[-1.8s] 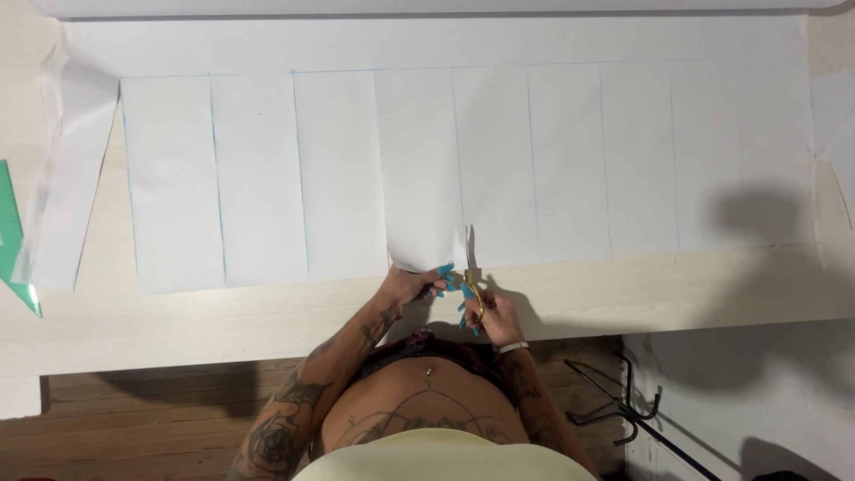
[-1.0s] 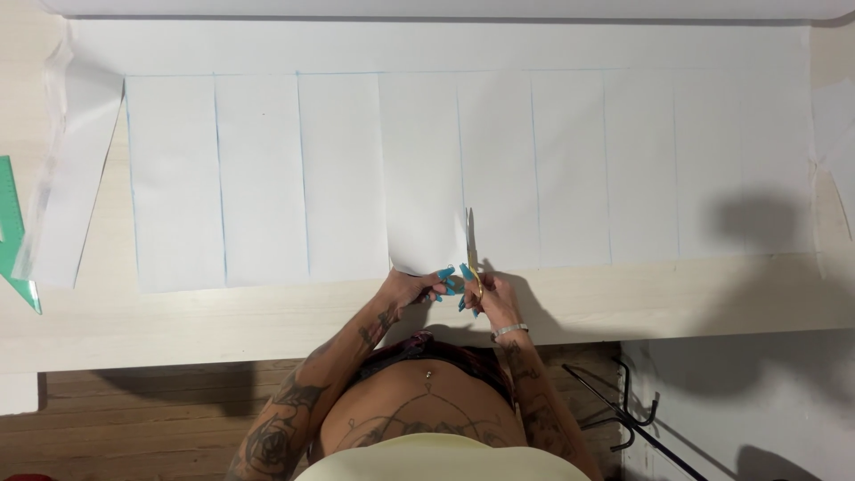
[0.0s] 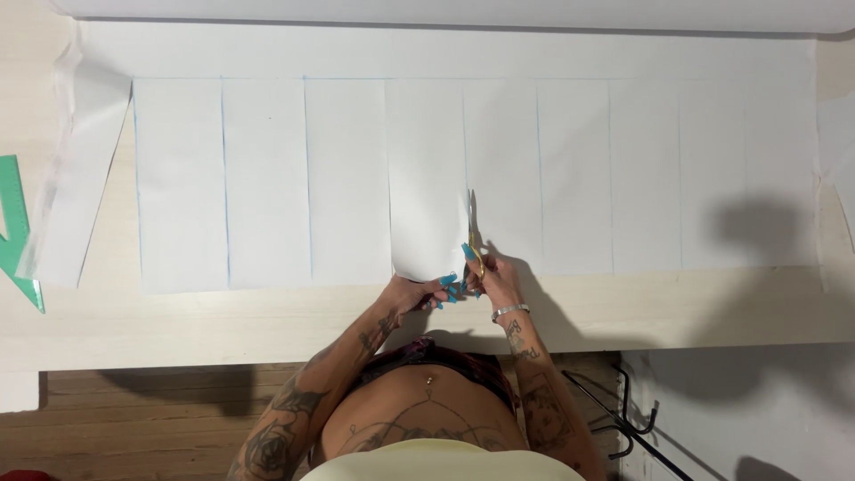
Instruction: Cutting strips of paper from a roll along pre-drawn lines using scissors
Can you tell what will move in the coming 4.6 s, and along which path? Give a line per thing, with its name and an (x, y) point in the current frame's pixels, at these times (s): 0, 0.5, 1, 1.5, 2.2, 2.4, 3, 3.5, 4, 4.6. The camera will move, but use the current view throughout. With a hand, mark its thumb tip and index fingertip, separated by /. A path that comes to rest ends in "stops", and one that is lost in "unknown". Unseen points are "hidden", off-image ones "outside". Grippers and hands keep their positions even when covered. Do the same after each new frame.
gold-handled scissors: (474, 239) (474, 229) (473, 218) (471, 207) (476, 252) (475, 231) (476, 199) stops
right hand: (461, 252)/(471, 273) (462, 242)/(472, 265) (460, 234)/(471, 256) (459, 220)/(465, 242) (470, 262)/(470, 285) (469, 239)/(475, 262) (465, 213)/(479, 237) stops

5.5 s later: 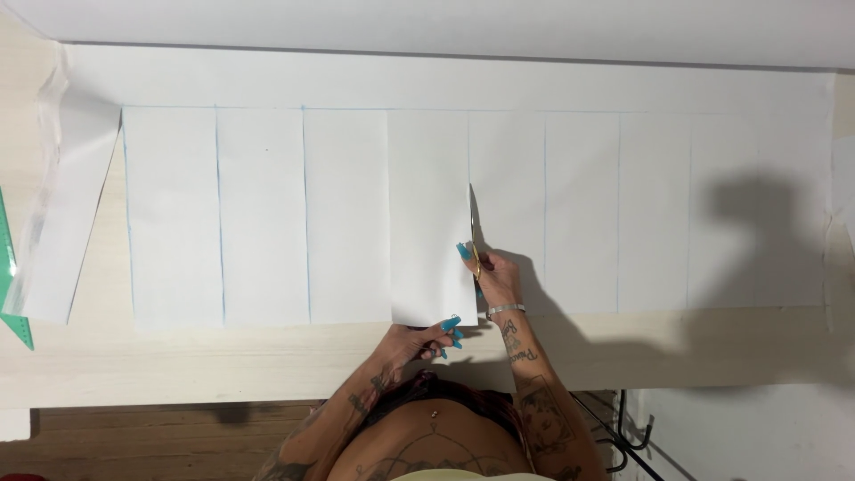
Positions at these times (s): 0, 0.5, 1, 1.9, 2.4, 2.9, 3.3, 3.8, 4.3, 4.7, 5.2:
gold-handled scissors: (474, 237) (473, 220) (473, 222) (472, 201) (471, 187) (470, 175) (470, 162) (470, 149) (470, 144) stops
right hand: (461, 254)/(470, 267) (460, 237)/(471, 254) (459, 236)/(470, 251) (458, 215)/(468, 235) (457, 202)/(469, 225) (455, 186)/(468, 212) (456, 172)/(470, 201) (457, 160)/(463, 179) (456, 153)/(463, 173) stops

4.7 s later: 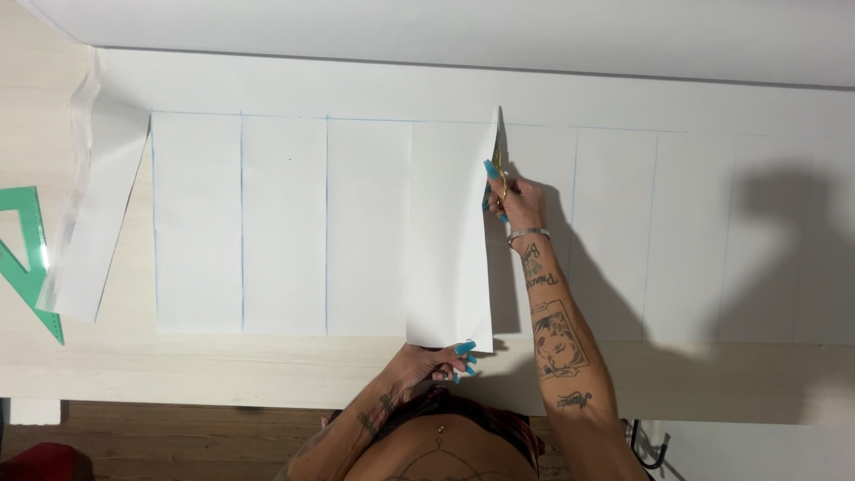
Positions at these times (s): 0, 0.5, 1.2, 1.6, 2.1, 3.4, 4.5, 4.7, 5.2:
gold-handled scissors: (500, 160) (501, 160) (503, 224) (585, 414) (591, 370) (581, 372) (572, 367) (573, 369) (572, 353)
left hand: (463, 349)/(464, 362) (463, 349)/(463, 362) (456, 378)/(459, 381) (457, 366)/(459, 374) (554, 369)/(543, 361) (560, 347)/(552, 348) (554, 347)/(546, 345) stops
right hand: (485, 168)/(490, 191) (486, 170)/(490, 189) (495, 238)/(496, 246) (588, 428)/(588, 458) (591, 386)/(582, 392) (570, 398)/(581, 412) (561, 391)/(565, 401) (560, 391)/(564, 401) (560, 376)/(564, 388)

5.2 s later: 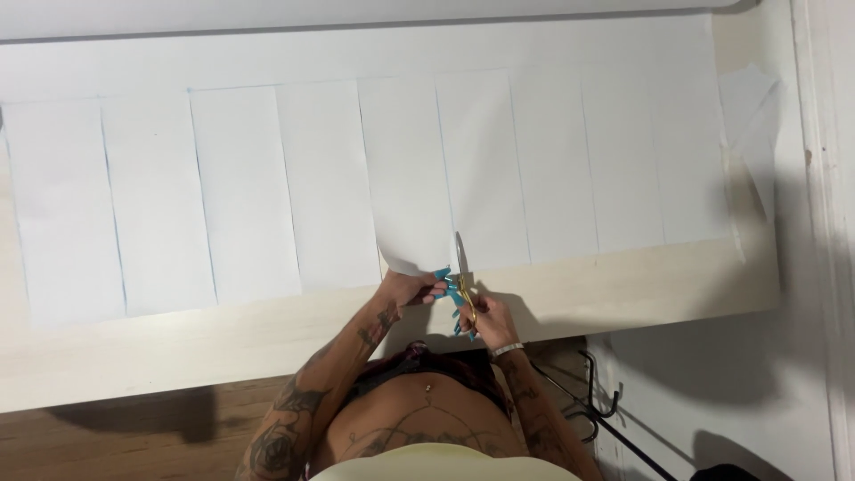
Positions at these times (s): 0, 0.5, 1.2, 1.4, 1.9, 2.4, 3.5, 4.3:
gold-handled scissors: (464, 281) (462, 278) (460, 268) (460, 264) (460, 257) (460, 253) (460, 240) (460, 226)
right hand: (453, 303)/(462, 316) (450, 299)/(460, 310) (450, 291)/(458, 301) (450, 284)/(457, 298) (447, 275)/(456, 291) (446, 271)/(457, 286) (445, 257)/(457, 271) (445, 238)/(458, 258)

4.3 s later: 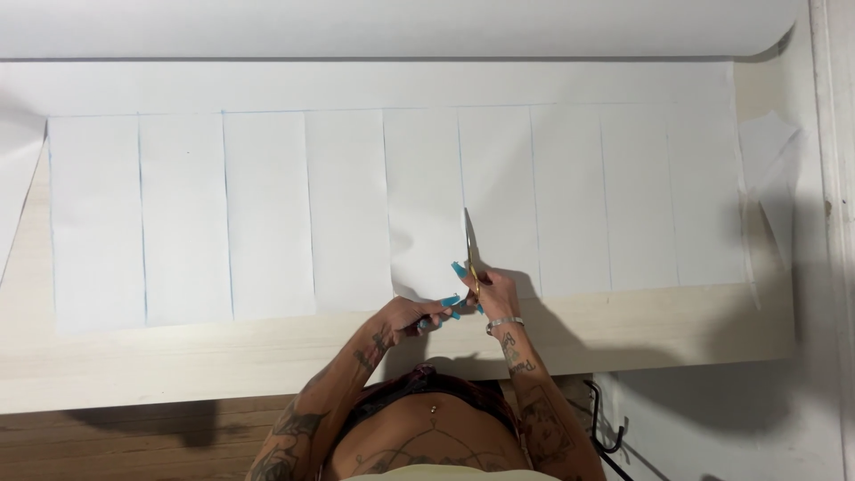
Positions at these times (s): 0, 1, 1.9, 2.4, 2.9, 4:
gold-handled scissors: (472, 258) (468, 242) (466, 220) (465, 209) (463, 193) (458, 156)
right hand: (455, 269)/(468, 289) (454, 251)/(471, 274) (450, 229)/(465, 254) (448, 217)/(463, 240) (446, 199)/(460, 222) (441, 160)/(455, 185)

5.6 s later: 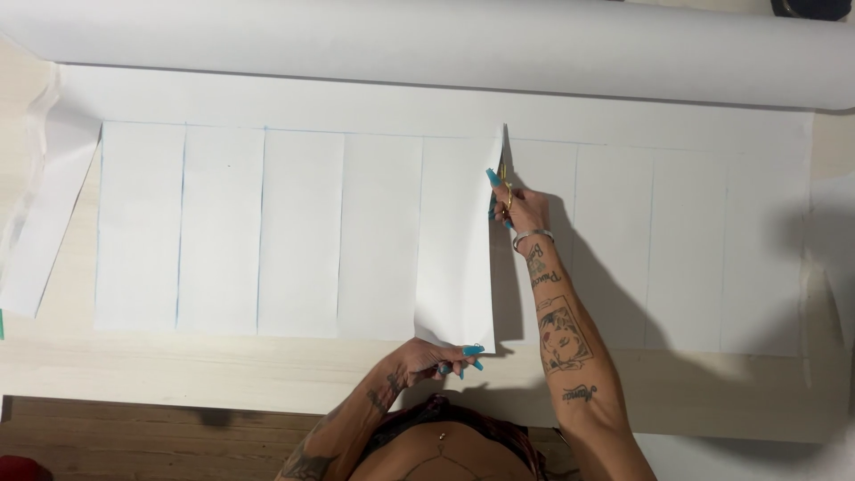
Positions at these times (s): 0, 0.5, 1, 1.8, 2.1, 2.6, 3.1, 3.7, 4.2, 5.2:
gold-handled scissors: (504, 174) (505, 171) (504, 170) (511, 216) (546, 350) (578, 363) (582, 375) (572, 370) (574, 372) (579, 373)
left hand: (473, 354)/(469, 361) (473, 355)/(469, 361) (473, 356)/(469, 361) (471, 351)/(467, 358) (476, 363)/(481, 366) (532, 369)/(533, 365) (556, 343)/(552, 352) (549, 351)/(534, 352) (551, 352)/(545, 356) (560, 352)/(549, 355)
right hand: (485, 177)/(496, 202) (486, 175)/(497, 200) (486, 176)/(496, 199) (496, 209)/(503, 249) (546, 377)/(542, 384) (579, 397)/(576, 392) (576, 406)/(584, 418) (577, 396)/(570, 412) (566, 403)/(575, 410) (560, 397)/(579, 416)

